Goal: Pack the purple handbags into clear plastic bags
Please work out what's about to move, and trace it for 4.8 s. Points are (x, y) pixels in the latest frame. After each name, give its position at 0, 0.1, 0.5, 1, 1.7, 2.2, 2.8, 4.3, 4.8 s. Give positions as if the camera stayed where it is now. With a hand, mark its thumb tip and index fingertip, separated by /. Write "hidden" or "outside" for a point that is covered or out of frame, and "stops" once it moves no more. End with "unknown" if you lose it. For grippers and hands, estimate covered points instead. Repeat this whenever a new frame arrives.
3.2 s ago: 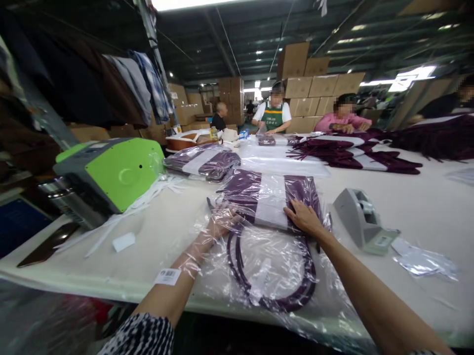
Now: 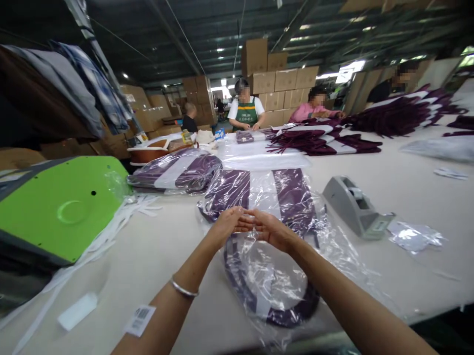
left hand: (245, 207)/(249, 212) (249, 210)/(252, 208) (235, 221)/(234, 223) (235, 222)/(233, 225) (238, 220)/(232, 226) (237, 222)/(233, 225) (235, 222)/(233, 223) (254, 286)/(257, 273) (318, 287)/(323, 282)
right hand: (252, 208)/(242, 213) (250, 222)/(248, 215) (254, 222)/(255, 225) (401, 207)/(402, 210) (384, 202)/(386, 207) (390, 241)/(400, 249) (251, 223)/(262, 223) (357, 242)/(373, 256) (396, 344)/outside

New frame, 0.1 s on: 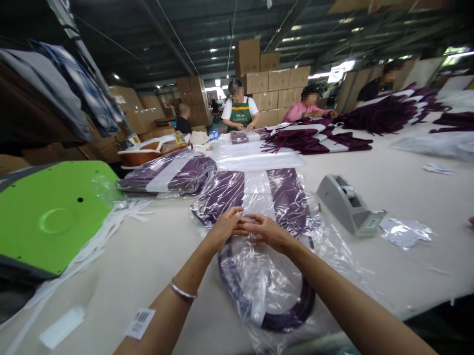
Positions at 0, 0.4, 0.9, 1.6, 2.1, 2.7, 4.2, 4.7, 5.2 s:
bundle of purple handbags with white band: (256, 197) (256, 197) (256, 197) (256, 197) (256, 197) (256, 197) (256, 197) (256, 197) (252, 208)
clear plastic bag: (263, 239) (263, 238) (262, 238) (260, 236) (262, 237) (261, 234) (261, 238) (266, 236) (258, 255)
left hand: (243, 211)/(246, 209) (229, 223)/(229, 225) (230, 224)/(228, 227) (233, 222)/(227, 228) (231, 223)/(228, 227) (229, 224)/(228, 225) (248, 291)/(251, 277) (313, 288)/(318, 283) (264, 296)/(268, 300)
right hand: (244, 224)/(242, 217) (249, 223)/(250, 227) (393, 204)/(394, 207) (376, 200)/(378, 205) (383, 238)/(393, 246) (246, 224)/(256, 224) (351, 241)/(367, 255) (391, 344)/outside outside

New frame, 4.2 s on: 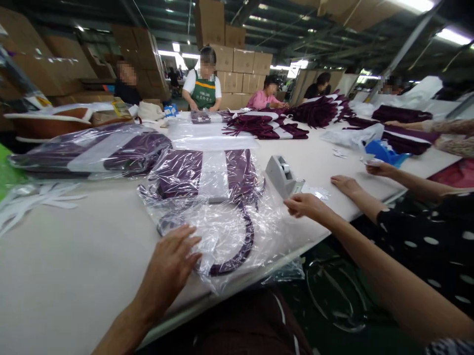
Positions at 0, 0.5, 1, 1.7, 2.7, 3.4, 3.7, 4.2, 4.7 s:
clear plastic bag: (211, 207) (220, 207) (209, 222) (195, 201) (199, 204) (196, 206) (195, 208) stops
left hand: (196, 250)/(200, 239) (252, 239)/(256, 236) (212, 254)/(216, 256) (191, 284)/(187, 244) (187, 188)/(186, 198) (186, 209)/(181, 217) (187, 209)/(184, 218) stops
right hand: (280, 202)/(290, 210) (292, 261)/(300, 270) (264, 281)/(274, 279) (198, 208)/(205, 210) (194, 204)/(199, 206) (198, 203)/(198, 203) (257, 183)/(259, 179) (293, 173)/(295, 179) (303, 181)/(307, 186)

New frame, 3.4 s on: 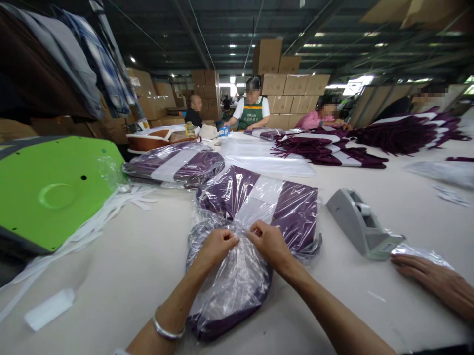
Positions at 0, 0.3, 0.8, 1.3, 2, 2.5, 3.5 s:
right hand: (250, 233)/(250, 233) (332, 230)/(333, 224) (383, 223)/(385, 231) (408, 242)/(415, 250) (266, 255)/(272, 258) (240, 234)/(242, 229) (225, 206)/(228, 196)

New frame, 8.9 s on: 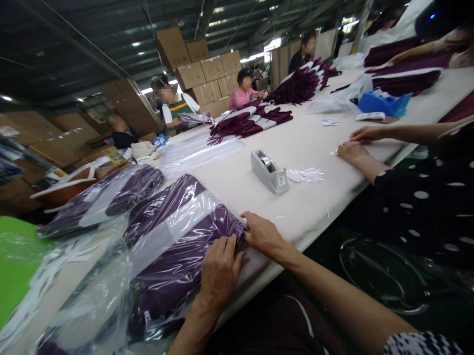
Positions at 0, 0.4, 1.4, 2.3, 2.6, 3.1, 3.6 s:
bundle of purple handbags with white band: (176, 235) (172, 239) (153, 251) (150, 243) (148, 245) (145, 244) (152, 250)
clear plastic bag: (152, 254) (145, 262) (123, 277) (131, 252) (129, 255) (126, 256) (126, 274)
left hand: (239, 250)/(237, 237) (234, 248)/(236, 239) (218, 252)/(224, 236) (215, 254)/(224, 241) (217, 256)/(225, 244) (216, 258)/(226, 244) (219, 254)/(226, 245)
right hand: (245, 232)/(241, 218) (244, 231)/(242, 221) (221, 235)/(223, 233) (222, 240)/(228, 252) (274, 157)/(275, 159) (274, 163)/(279, 155) (279, 192)/(287, 194)

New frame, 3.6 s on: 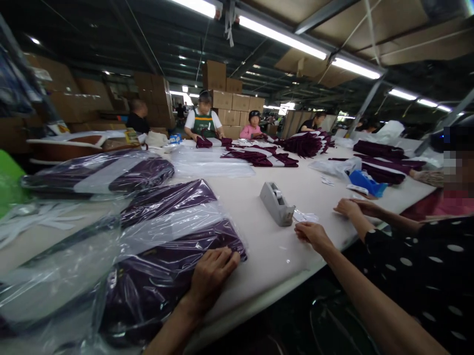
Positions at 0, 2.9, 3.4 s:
bundle of purple handbags with white band: (170, 237) (109, 311) (162, 278)
clear plastic bag: (141, 251) (112, 291) (164, 264)
right hand: (288, 222)/(295, 225) (213, 248)/(215, 249) (256, 259)/(257, 263)

